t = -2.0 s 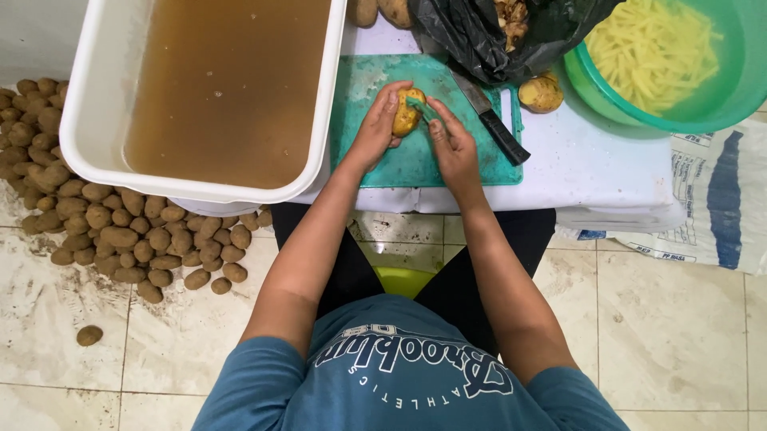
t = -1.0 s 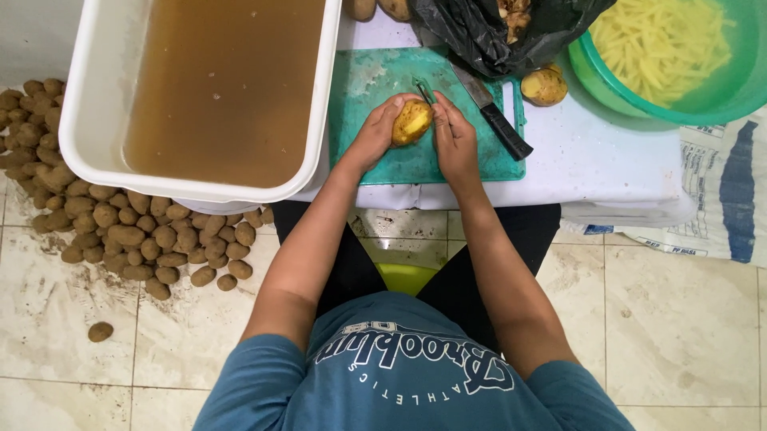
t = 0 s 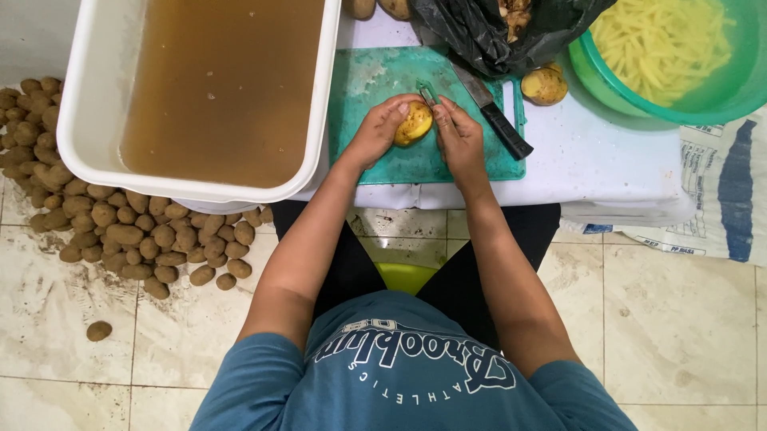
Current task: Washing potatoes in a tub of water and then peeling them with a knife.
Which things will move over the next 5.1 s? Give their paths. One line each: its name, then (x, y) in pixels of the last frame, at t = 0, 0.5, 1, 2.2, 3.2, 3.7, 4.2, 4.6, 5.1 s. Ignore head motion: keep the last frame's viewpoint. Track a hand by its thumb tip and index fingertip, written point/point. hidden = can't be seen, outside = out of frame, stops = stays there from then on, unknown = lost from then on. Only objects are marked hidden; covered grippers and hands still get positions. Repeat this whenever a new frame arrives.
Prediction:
partly peeled yellow potato: (413, 123) (404, 105) (401, 104) (393, 102) (397, 114) (399, 119) (400, 122) stops
green vegetable peeler: (429, 98) (417, 108) (412, 105) (414, 102) (401, 120) (410, 111) (413, 112) (405, 118) (408, 117)
left hand: (404, 103)/(420, 95) (389, 85)/(402, 76) (388, 88)/(398, 87) (381, 80)/(391, 82) (385, 88)/(401, 91) (390, 94)/(404, 93) (391, 95)/(413, 88) (392, 94)/(414, 100) (397, 94)/(418, 103)
right hand: (438, 110)/(433, 98) (427, 121)/(433, 88) (419, 125)/(428, 92) (431, 116)/(426, 102) (414, 126)/(411, 93) (421, 121)/(418, 98) (421, 128)/(425, 97) (416, 131)/(414, 98) (423, 130)/(419, 102)

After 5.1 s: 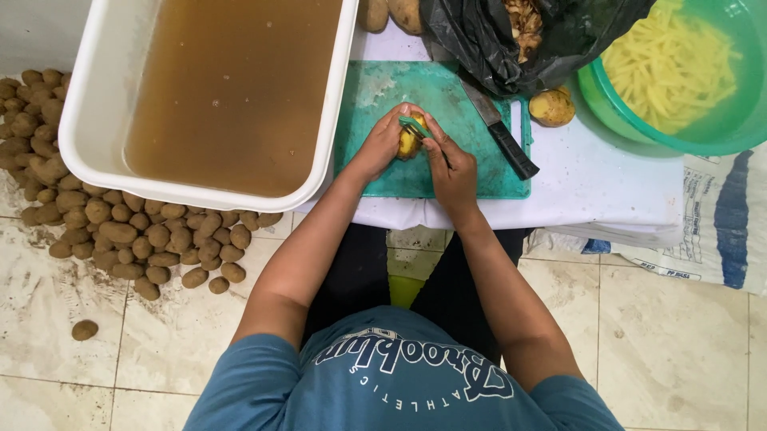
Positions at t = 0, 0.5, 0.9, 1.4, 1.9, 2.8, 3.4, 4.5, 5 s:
partly peeled yellow potato: (410, 136) (410, 136) (411, 141) (412, 134) (407, 136) (397, 128) stops
green vegetable peeler: (416, 128) (423, 122) (422, 124) (446, 109) (459, 117) (449, 120) (422, 128) (411, 121) (412, 121)
left hand: (406, 105)/(425, 115) (402, 108)/(422, 107) (402, 115)/(421, 115) (400, 107)/(427, 111) (400, 109)/(419, 113) (376, 91)/(408, 104) (391, 99)/(404, 105) (400, 115)/(411, 103) (423, 138)/(411, 107)
right hand: (430, 141)/(427, 114) (435, 137)/(430, 117) (436, 142)/(430, 126) (460, 124)/(437, 143) (470, 120)/(456, 113) (439, 135)/(446, 122) (436, 134)/(433, 115) (424, 136)/(420, 108) (427, 135)/(421, 112)

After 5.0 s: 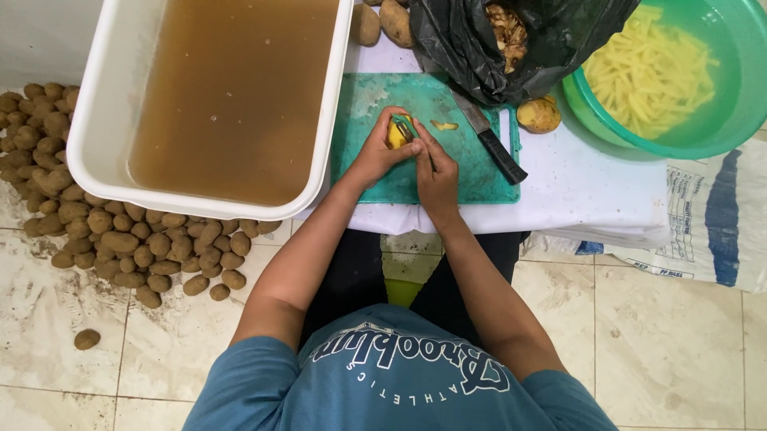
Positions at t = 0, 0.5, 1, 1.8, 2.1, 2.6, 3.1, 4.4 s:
partly peeled yellow potato: (397, 134) (396, 134) (395, 132) (399, 133) (392, 143) (391, 148) (391, 147) (399, 126)
green vegetable peeler: (406, 129) (405, 129) (405, 127) (411, 124) (399, 131) (397, 137) (403, 130) (437, 130)
left hand: (417, 146)/(405, 116) (420, 145)/(405, 121) (422, 144)/(405, 123) (422, 142)/(408, 125) (376, 104)/(408, 116) (386, 111)/(400, 126) (389, 116)/(395, 131) (401, 133)/(400, 106)
right hand: (421, 144)/(414, 121) (420, 143)/(412, 120) (421, 143)/(413, 120) (424, 144)/(422, 122) (410, 145)/(412, 116) (409, 147)/(404, 120) (411, 141)/(408, 125) (428, 141)/(429, 137)

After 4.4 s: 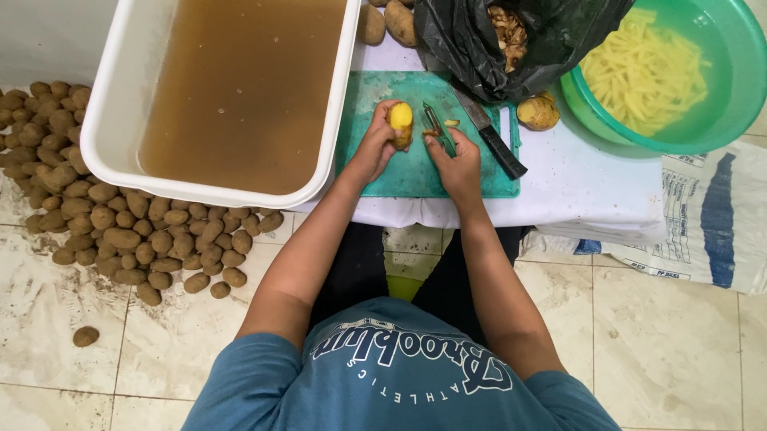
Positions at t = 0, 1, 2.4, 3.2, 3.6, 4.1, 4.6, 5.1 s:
partly peeled yellow potato: (400, 123) (403, 122) (397, 124) (411, 129) (420, 133) (407, 131) stops
green vegetable peeler: (437, 127) (437, 129) (439, 128) (436, 131) (448, 133) (440, 126) (408, 127) (405, 131)
left hand: (402, 130)/(401, 103) (400, 112)/(399, 105) (390, 109)/(389, 108) (416, 132)/(399, 116) (403, 112)/(414, 114) (397, 118)/(411, 114) (393, 108)/(410, 113) (393, 112)/(410, 114)
right hand: (429, 138)/(429, 134) (411, 143)/(427, 127) (427, 142)/(433, 136) (416, 147)/(434, 123) (425, 153)/(441, 127) (421, 135)/(434, 105) (427, 132)/(418, 149) (419, 135)/(415, 152)

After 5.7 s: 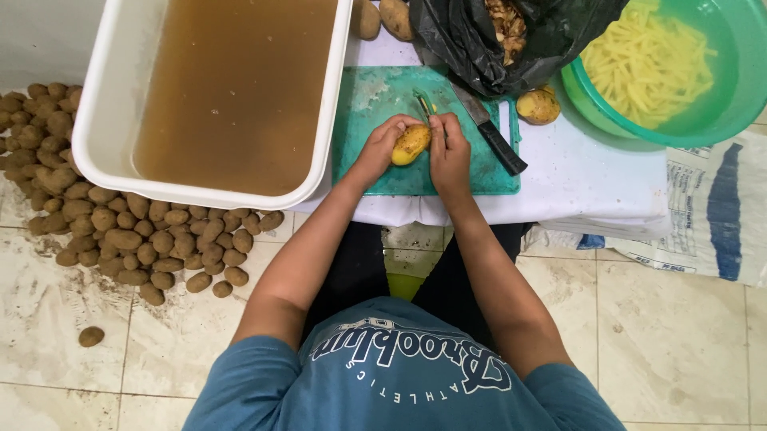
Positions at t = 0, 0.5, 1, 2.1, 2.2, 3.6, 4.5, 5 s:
partly peeled yellow potato: (411, 144) (403, 123) (403, 126) (404, 128) (404, 128) (402, 129) stops
green vegetable peeler: (425, 108) (402, 127) (405, 128) (405, 124) (405, 124) (406, 123) (413, 121) (423, 116)
left hand: (402, 125)/(419, 122) (387, 108)/(405, 104) (387, 111)/(405, 106) (390, 115)/(407, 105) (389, 114)/(406, 104) (388, 115)/(408, 109) (387, 114)/(403, 101) (389, 119)/(406, 108)
right hand: (435, 118)/(426, 129) (418, 134)/(414, 154) (419, 131)/(416, 154) (423, 125)/(416, 153) (422, 125)/(416, 153) (422, 124)/(416, 151) (429, 124)/(423, 152) (437, 120)/(429, 147)

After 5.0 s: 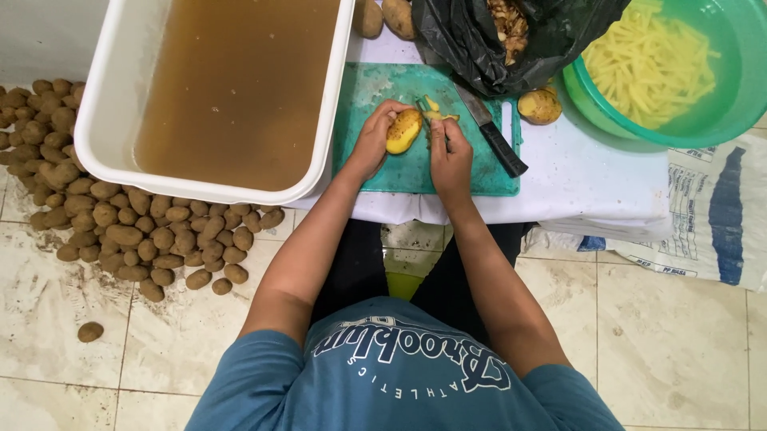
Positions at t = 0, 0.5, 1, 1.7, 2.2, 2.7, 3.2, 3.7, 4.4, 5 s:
green vegetable peeler: (425, 113) (442, 111) (421, 120) (411, 121) (430, 113) (427, 116) (410, 119) (407, 120) (432, 106) (416, 118)
right hand: (439, 117)/(431, 144) (460, 113)/(442, 134) (438, 125)/(429, 147) (425, 126)/(419, 151) (442, 116)/(433, 137) (441, 116)/(434, 143) (427, 128)/(423, 155) (422, 124)/(417, 149) (445, 108)/(438, 139) (426, 121)/(424, 149)

